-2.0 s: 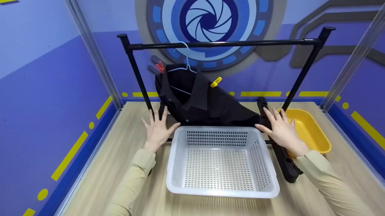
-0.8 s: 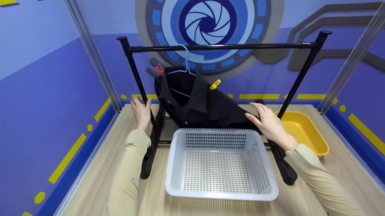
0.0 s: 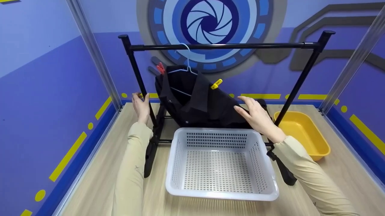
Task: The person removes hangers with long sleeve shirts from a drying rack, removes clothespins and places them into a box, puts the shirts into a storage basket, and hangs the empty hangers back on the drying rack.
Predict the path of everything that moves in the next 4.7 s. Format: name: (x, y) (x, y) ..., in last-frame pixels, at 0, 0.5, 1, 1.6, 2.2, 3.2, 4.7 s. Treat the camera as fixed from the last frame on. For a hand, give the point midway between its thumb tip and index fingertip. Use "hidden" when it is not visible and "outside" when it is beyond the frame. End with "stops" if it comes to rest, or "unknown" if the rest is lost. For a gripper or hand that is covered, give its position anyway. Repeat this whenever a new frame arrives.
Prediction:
black long-sleeve shirt: (202, 105) (202, 105) (202, 105) (202, 105) (201, 105) (204, 104) (214, 99)
light blue hanger: (188, 70) (188, 70) (188, 70) (188, 70) (189, 70) (195, 68) (217, 60)
yellow clothespin: (217, 84) (217, 84) (217, 84) (217, 84) (215, 86) (225, 80) (254, 76)
red clothespin: (161, 69) (161, 69) (161, 69) (161, 69) (161, 68) (166, 70) (175, 60)
right hand: (239, 105) (235, 102) (229, 99) (223, 97) (223, 101) (235, 95) (261, 91)

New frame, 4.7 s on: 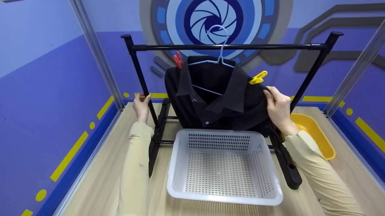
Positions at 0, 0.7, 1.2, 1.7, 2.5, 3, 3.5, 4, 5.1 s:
black long-sleeve shirt: (218, 101) (220, 103) (222, 105) (224, 107) (223, 118) (220, 126) (218, 132) (218, 134) (219, 140)
light blue hanger: (221, 61) (227, 65) (230, 69) (232, 69) (230, 81) (226, 92) (224, 102) (223, 106) (221, 113)
yellow clothespin: (259, 78) (266, 83) (270, 88) (276, 88) (276, 98) (273, 107) (268, 114) (265, 116) (262, 121)
red clothespin: (178, 60) (181, 62) (181, 67) (181, 68) (174, 83) (171, 96) (171, 110) (173, 116) (174, 126)
right hand: (266, 93) (273, 98) (277, 103) (282, 104) (284, 112) (281, 119) (278, 126) (275, 128) (272, 132)

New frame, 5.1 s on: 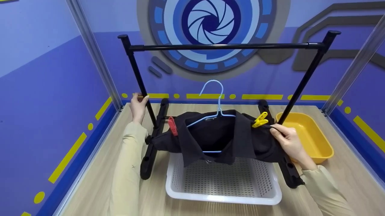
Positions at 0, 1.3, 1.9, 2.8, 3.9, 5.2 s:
light blue hanger: (219, 113) (218, 124) (218, 127) (219, 127) (224, 122) (227, 118)
yellow clothespin: (260, 121) (256, 131) (255, 134) (255, 135) (258, 132) (260, 129)
red clothespin: (173, 127) (176, 138) (177, 139) (178, 139) (184, 128) (185, 123)
left hand: (150, 98) (160, 108) (173, 117) (179, 127) (181, 136) (182, 138)
right hand: (270, 132) (268, 142) (266, 145) (266, 146) (268, 144) (270, 142)

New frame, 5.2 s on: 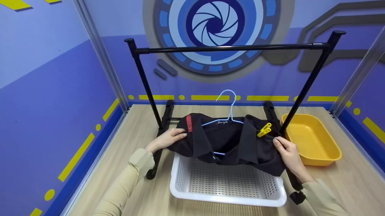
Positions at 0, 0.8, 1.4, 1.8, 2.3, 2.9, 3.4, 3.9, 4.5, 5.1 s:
right hand: (274, 143) (272, 141) (274, 136) (273, 135) (269, 132) (264, 133) (265, 133) (266, 133) (269, 132) (274, 129)

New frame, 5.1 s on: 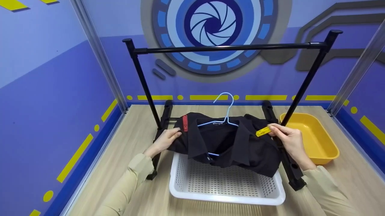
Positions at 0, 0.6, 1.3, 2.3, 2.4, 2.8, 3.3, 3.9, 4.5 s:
yellow clothespin: (263, 131) (269, 128) (279, 125) (294, 124) (295, 124) (299, 129) (302, 136) (300, 144) (300, 149)
right hand: (272, 129) (277, 126) (286, 124) (295, 125) (295, 126) (298, 130) (299, 137) (297, 145) (298, 148)

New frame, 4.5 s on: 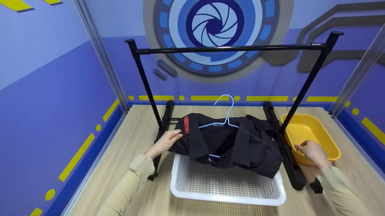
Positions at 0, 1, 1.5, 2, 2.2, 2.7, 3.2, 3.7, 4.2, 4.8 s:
right hand: (298, 150) (302, 148) (301, 145) (296, 139) (293, 135) (285, 127) (276, 124) (263, 122) (251, 121) (234, 122)

